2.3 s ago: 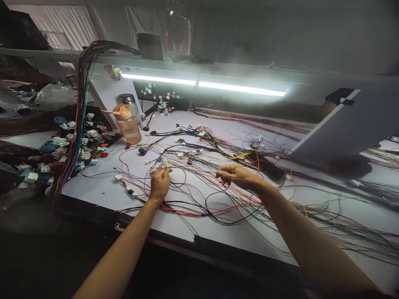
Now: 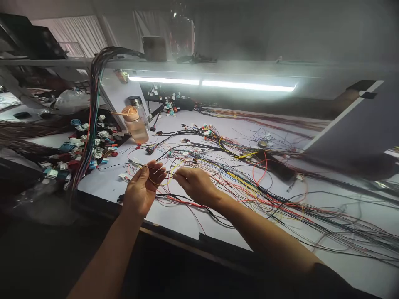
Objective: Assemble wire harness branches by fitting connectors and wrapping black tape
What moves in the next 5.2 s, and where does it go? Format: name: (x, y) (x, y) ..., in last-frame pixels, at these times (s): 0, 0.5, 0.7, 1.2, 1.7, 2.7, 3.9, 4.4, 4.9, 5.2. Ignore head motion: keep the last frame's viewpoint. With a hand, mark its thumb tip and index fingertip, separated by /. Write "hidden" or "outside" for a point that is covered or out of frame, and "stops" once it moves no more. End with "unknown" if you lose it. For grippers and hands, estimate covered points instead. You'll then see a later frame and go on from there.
white connector with wire leads: (145, 168) (148, 171) (148, 174) (151, 177) (139, 182) (145, 181) (146, 183) (150, 182) (152, 182) (154, 181)
thin yellow wire: (170, 172) hidden hidden hidden (151, 203) (155, 207) (163, 211) (166, 213) stops
left hand: (147, 166)/(154, 164) (152, 172)/(156, 172) (152, 176)/(156, 176) (149, 177)/(158, 176) (136, 181)/(150, 181) (142, 181)/(156, 175) (141, 184)/(156, 178) (146, 183)/(160, 178) (148, 183)/(162, 178) (150, 183)/(163, 177)
right hand: (174, 177)/(177, 185) (155, 176)/(155, 174) (154, 174)/(155, 174) (164, 177)/(163, 180) (165, 182)/(167, 188) (159, 188)/(163, 193) (165, 187)/(167, 195) (165, 189)/(164, 200) (167, 189)/(173, 194) (164, 190)/(171, 196)

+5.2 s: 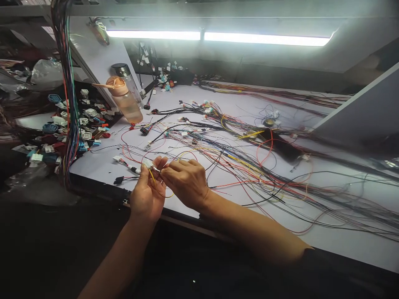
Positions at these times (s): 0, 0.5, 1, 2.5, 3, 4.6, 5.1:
white connector with wire leads: (148, 164) (151, 166) (159, 173) (143, 169) (157, 188) hidden hidden
thin yellow wire: (165, 196) hidden hidden (169, 175) (175, 172) hidden hidden
left hand: (144, 165)/(159, 159) (149, 169)/(162, 162) (157, 170)/(160, 168) (142, 166)/(142, 165) (155, 187)/(153, 185) (145, 126)/(144, 123) (146, 124)/(144, 120)
right hand: (159, 173)/(168, 178) (162, 172)/(169, 178) (167, 176)/(174, 183) unknown

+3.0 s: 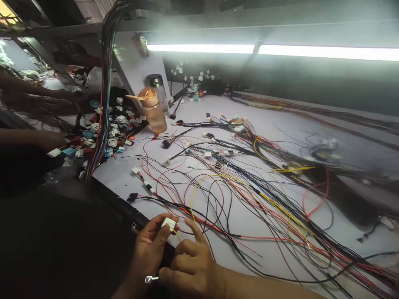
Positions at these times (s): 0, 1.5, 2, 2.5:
white connector with wire leads: (169, 224) hidden hidden (161, 215)
left hand: (168, 225)/(166, 216) (167, 140)/(167, 135) (168, 136)/(167, 131) (149, 142)/(150, 138)

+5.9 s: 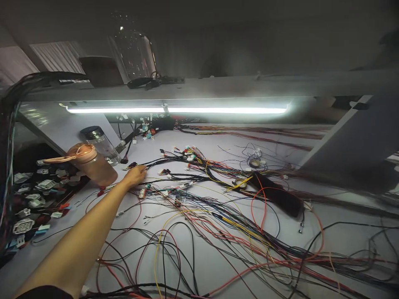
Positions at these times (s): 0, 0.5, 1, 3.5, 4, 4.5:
white connector on black-taped branch: hidden hidden (142, 198) (121, 164) (119, 166) (121, 182)
left hand: (147, 171)/(148, 169) (140, 163)/(140, 162) (144, 215)/(143, 200) (121, 161)/(124, 163) (122, 166)/(123, 168) (123, 183)/(125, 184)

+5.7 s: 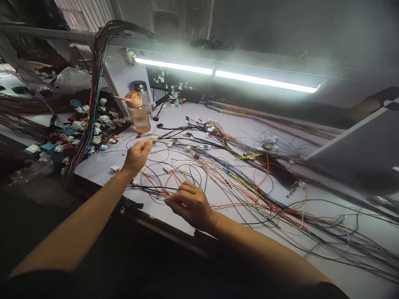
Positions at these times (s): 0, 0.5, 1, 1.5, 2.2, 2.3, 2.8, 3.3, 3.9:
white connector on black-taped branch: (152, 142) (166, 164) (166, 170) (166, 172) (169, 174) (170, 174) (170, 175) (171, 178) (175, 182)
thin yellow wire: (179, 179) (186, 167) (179, 172) (179, 175) (182, 176) (183, 176) (181, 177) (182, 180) (183, 184)
left hand: (154, 143)/(155, 142) (163, 165)/(165, 160) (164, 171)/(165, 165) (163, 173)/(166, 167) (167, 176)/(167, 169) (167, 177)/(168, 168) (168, 179)/(168, 171) (170, 181)/(170, 173) (175, 186)/(174, 179)
right hand: (167, 203)/(167, 204) (181, 179)/(183, 185) (189, 178)/(189, 186) (189, 180)/(190, 188) (191, 179)/(189, 185) (191, 178)/(190, 184) (190, 179)/(190, 185) (191, 181)/(190, 188) (187, 185)/(186, 190)

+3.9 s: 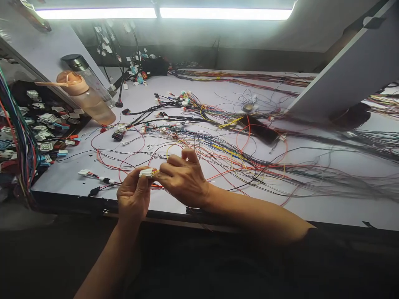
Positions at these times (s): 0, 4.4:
white connector on black-taped branch: (147, 173) (86, 168)
left hand: (146, 177)/(145, 170) (78, 162)/(82, 159)
right hand: (160, 173)/(162, 178) (208, 168)/(199, 157)

